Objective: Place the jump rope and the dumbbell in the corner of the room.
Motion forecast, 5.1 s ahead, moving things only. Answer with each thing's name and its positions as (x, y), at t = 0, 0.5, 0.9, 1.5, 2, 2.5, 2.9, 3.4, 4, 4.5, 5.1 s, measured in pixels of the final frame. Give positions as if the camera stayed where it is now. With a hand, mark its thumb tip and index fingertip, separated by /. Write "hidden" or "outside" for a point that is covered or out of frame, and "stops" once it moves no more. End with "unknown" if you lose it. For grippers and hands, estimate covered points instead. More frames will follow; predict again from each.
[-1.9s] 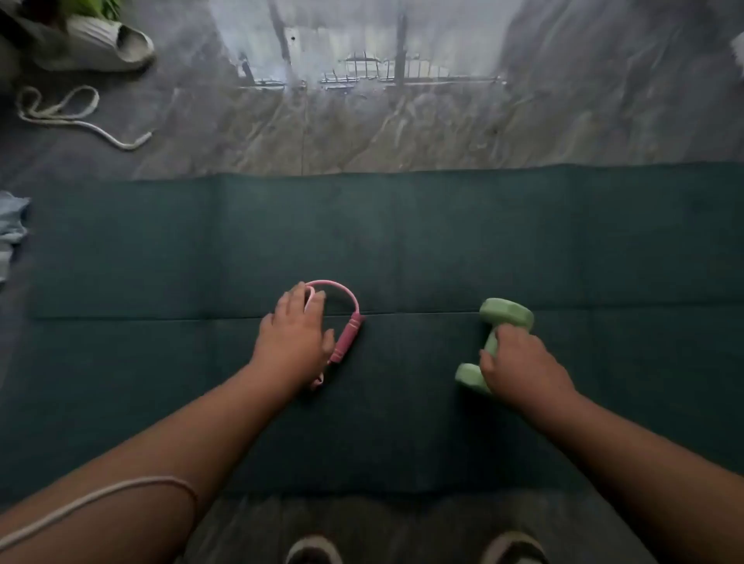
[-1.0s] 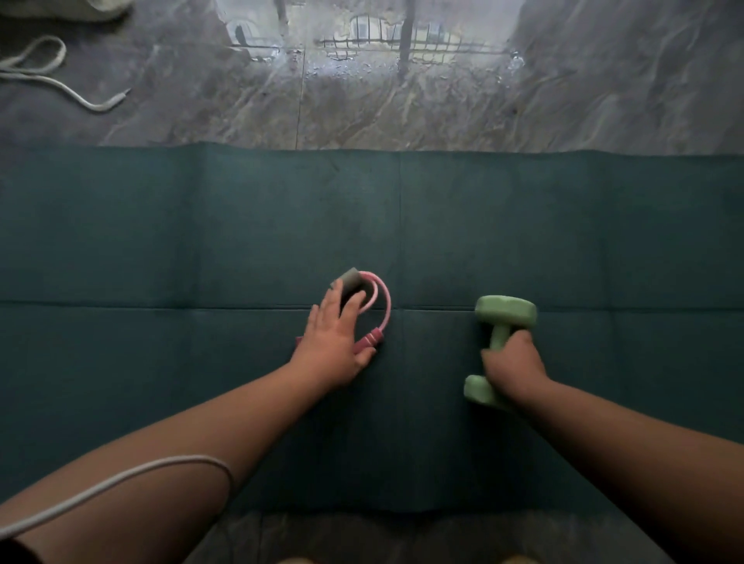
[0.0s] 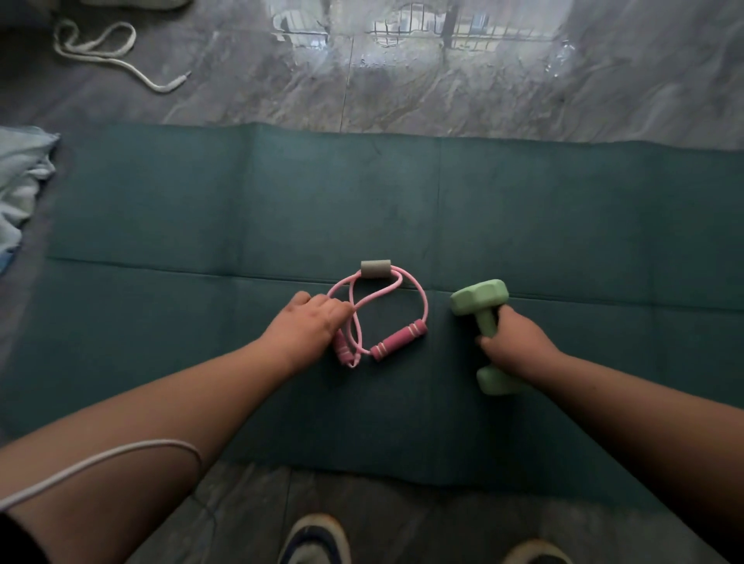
pink jump rope: (374, 316) (395, 340) (394, 327) (429, 366) hidden hidden hidden hidden hidden hidden hidden
light green dumbbell: (488, 334) (487, 333) (489, 334) (570, 347) hidden hidden hidden hidden hidden hidden hidden
left hand: (335, 322)/(350, 311) (367, 380)/(375, 363) (400, 374)/(415, 366) (426, 365)/(421, 339) unknown
right hand: (477, 336)/(492, 321) (479, 335)/(492, 320) (481, 338)/(494, 322) (562, 357)/(571, 325) unknown

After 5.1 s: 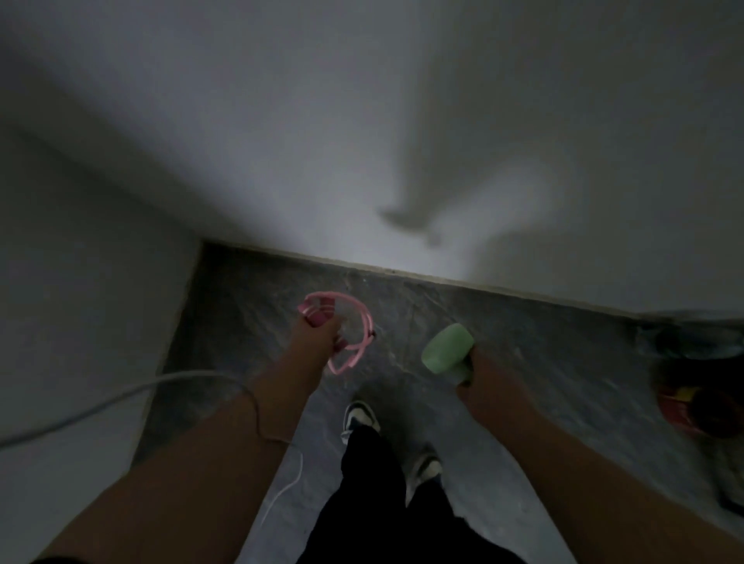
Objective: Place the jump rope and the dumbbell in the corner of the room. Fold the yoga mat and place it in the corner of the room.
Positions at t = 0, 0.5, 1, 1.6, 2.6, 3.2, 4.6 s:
pink jump rope: (337, 327) (359, 298) (351, 295) (356, 285) (356, 285) (356, 285) hidden
light green dumbbell: (456, 362) (420, 308) (413, 295) (411, 292) hidden hidden hidden
left hand: (338, 322)/(334, 315) (361, 297)/(361, 298) (339, 287)/(344, 298) (346, 280)/(349, 288) (116, 318)/(111, 262) unknown
right hand: (459, 379)/(461, 357) (414, 316)/(418, 301) (412, 301)/(411, 290) (415, 299)/(412, 290) (248, 266)/(235, 185) unknown

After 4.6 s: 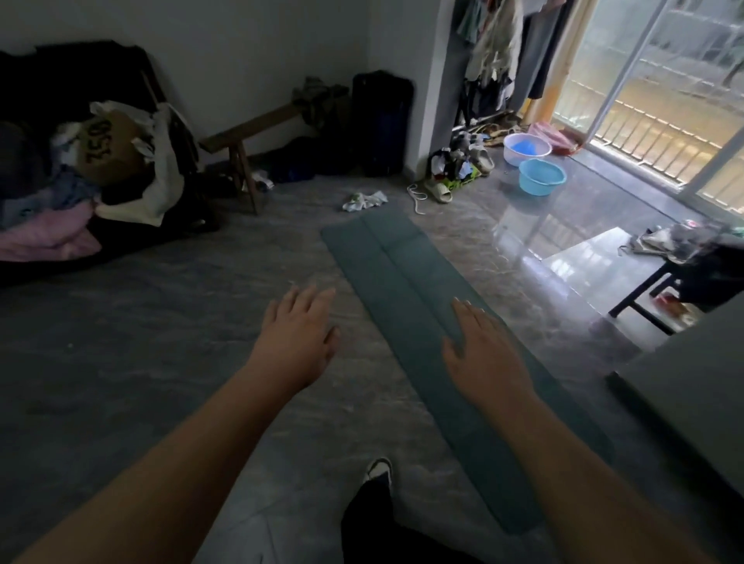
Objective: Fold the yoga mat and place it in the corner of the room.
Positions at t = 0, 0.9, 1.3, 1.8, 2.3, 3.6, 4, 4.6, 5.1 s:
green and teal yoga mat: (436, 320) (436, 320) (436, 320) (436, 320) (436, 320) (457, 328) stops
left hand: (336, 328)/(328, 287) (347, 166)/(355, 150) (411, 203)/(424, 194) (411, 286)/(423, 282) (390, 326)/(407, 324) (439, 281)/(445, 277) (445, 288)/(458, 279) (433, 302)/(442, 298) (424, 303)/(438, 297)
right hand: (445, 337)/(458, 298) (385, 186)/(405, 175) (440, 223)/(460, 220) (430, 301)/(443, 299) (397, 351)/(410, 342) (449, 307)/(454, 297) (452, 303)/(463, 294) (442, 326)/(455, 317) (450, 333)/(453, 315)

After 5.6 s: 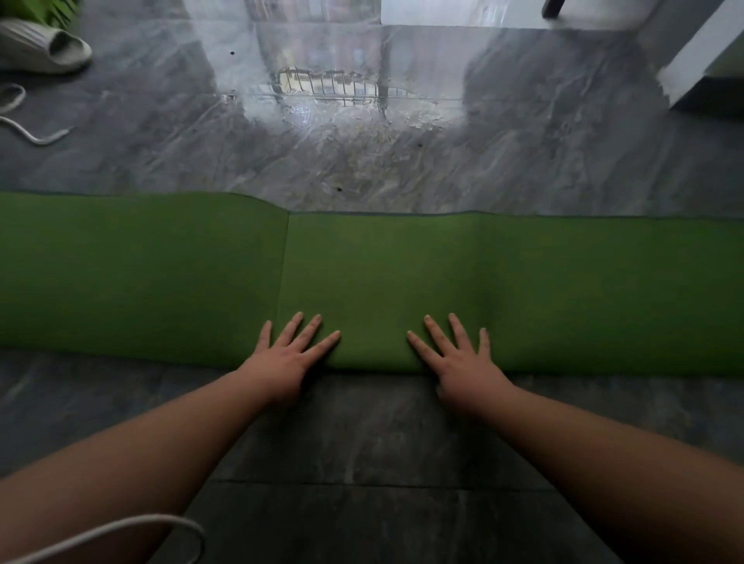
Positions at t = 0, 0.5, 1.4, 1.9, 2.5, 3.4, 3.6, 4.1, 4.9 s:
green and teal yoga mat: (372, 291) (397, 285) (512, 284) (523, 284) (411, 288) (389, 292) (391, 294) (395, 288) (260, 243)
left hand: (300, 373)/(338, 327) (451, 317)/(474, 271) (639, 364)/(673, 331) (628, 366)/(655, 319) (480, 370)/(490, 317) (450, 368)/(459, 324) (449, 367)/(458, 325) (441, 352)/(460, 317) (419, 239)/(414, 130)
right hand: (441, 379)/(409, 331) (542, 334)/(544, 290) outside outside (649, 391)/(666, 338) (528, 369)/(513, 325) (539, 368)/(512, 328) (534, 362)/(517, 312) (404, 157)/(456, 104)

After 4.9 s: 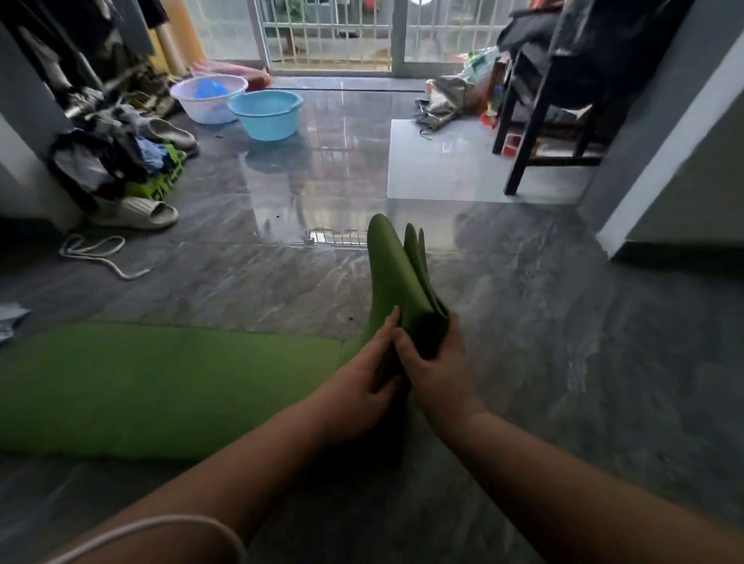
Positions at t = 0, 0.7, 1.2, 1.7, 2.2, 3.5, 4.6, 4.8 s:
green and teal yoga mat: (296, 372) (203, 394) (190, 378) (165, 388) (160, 391) (328, 422) (330, 430) (328, 432)
left hand: (405, 375)/(400, 309) (197, 412)/(203, 354) (184, 385)/(169, 373) (145, 425)/(125, 419) (150, 440)/(127, 440) (353, 456)/(355, 400) (358, 490)/(362, 449) (357, 491)/(360, 448)
right hand: (391, 333)/(424, 296) (240, 362)/(268, 312) (208, 438)/(211, 388) (271, 480)/(268, 425) (270, 480)/(257, 424) (463, 470)/(472, 445) (421, 491)/(425, 450) (415, 492)/(421, 448)

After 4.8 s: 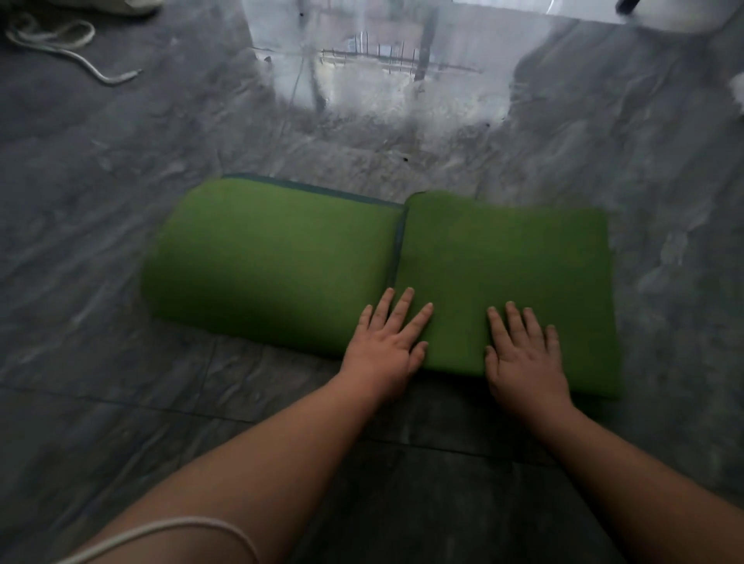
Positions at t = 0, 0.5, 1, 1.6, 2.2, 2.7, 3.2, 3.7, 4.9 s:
green and teal yoga mat: (389, 281) (392, 287) (411, 276) (469, 161) (393, 219) (388, 187) (387, 203) (416, 186) (412, 315)
left hand: (425, 342)/(428, 300) (316, 350)/(330, 307) (352, 336)/(364, 272) (421, 182)/(499, 17) (413, 183)/(476, 100) (445, 131)/(462, 31) (316, 232)/(343, 29) (351, 182)/(360, 68) (347, 432)/(370, 399)
right hand: (490, 348)/(497, 307) (418, 367)/(398, 314) (435, 348)/(430, 287) (541, 181)/(549, 93) (509, 220)/(493, 129) (524, 141)/outside (569, 155)/(561, 76) (487, 194)/(515, 18) (488, 452)/(458, 405)

